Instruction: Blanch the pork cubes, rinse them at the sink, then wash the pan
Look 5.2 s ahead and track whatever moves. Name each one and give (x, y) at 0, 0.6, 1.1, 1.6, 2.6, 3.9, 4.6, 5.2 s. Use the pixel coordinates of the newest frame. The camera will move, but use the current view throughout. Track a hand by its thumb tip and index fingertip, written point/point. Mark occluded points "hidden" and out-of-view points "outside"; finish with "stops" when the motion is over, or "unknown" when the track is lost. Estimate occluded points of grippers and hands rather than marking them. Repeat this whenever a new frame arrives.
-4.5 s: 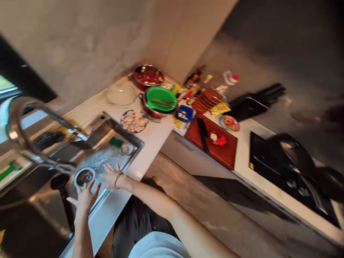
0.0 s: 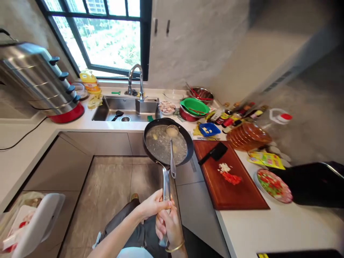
black frying pan with steel handle: (168, 142) (140, 111) (131, 106) (129, 109) (130, 108) (131, 108) (132, 103) (126, 96)
steel skimmer ladle: (172, 143) (144, 116) (135, 111) (132, 114) (132, 114) (140, 117) stops
left hand: (173, 204)/(172, 199) (144, 126)/(144, 128) (133, 113)/(134, 117) (126, 114)/(126, 118) (123, 111)/(121, 114) (120, 109)/(116, 111) (124, 96)/(118, 97) (114, 89)/(112, 89)

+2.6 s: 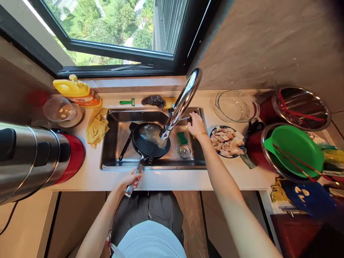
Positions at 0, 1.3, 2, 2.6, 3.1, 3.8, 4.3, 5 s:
black frying pan with steel handle: (150, 140) (150, 141) (148, 141) (132, 133) (128, 131) (152, 139) (155, 140) (158, 141)
steel skimmer ladle: (153, 145) (166, 143) (171, 144) (176, 150) (174, 148) (177, 149) (169, 146) (162, 146)
chrome faucet lever: (184, 118) (178, 123) stops
left hand: (144, 176)/(141, 174) (137, 170)/(131, 170) (144, 155)/(132, 153) (122, 145)/(118, 148) (113, 148)/(107, 148) (137, 154)/(126, 155) unknown
right hand: (188, 125)/(187, 118) (170, 144)/(168, 147) (175, 161)/(170, 158) (182, 169)/(175, 166) (179, 166)/(173, 162) (192, 160)/(187, 159) (163, 159)/(164, 155) (151, 158)/(149, 151)

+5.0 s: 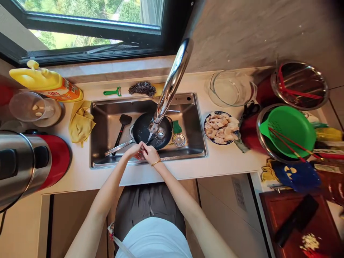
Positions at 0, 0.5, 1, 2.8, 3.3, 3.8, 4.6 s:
steel skimmer ladle: (154, 137) (158, 135) (152, 135) (136, 127) (145, 133) (136, 132) (142, 146)
green and yellow sponge: (177, 127) (177, 126) (181, 133) (143, 138) (144, 139) (146, 140) hidden
left hand: (144, 141)/(144, 151) (153, 149)/(150, 152) (150, 152)/(150, 157) (143, 146)/(144, 150) (146, 154)/(147, 159) (141, 153)/(141, 158) (142, 167)/(142, 171)
right hand: (144, 151)/(141, 144) (179, 129)/(179, 127) (180, 135)/(182, 129) (144, 139)/(140, 135) unknown

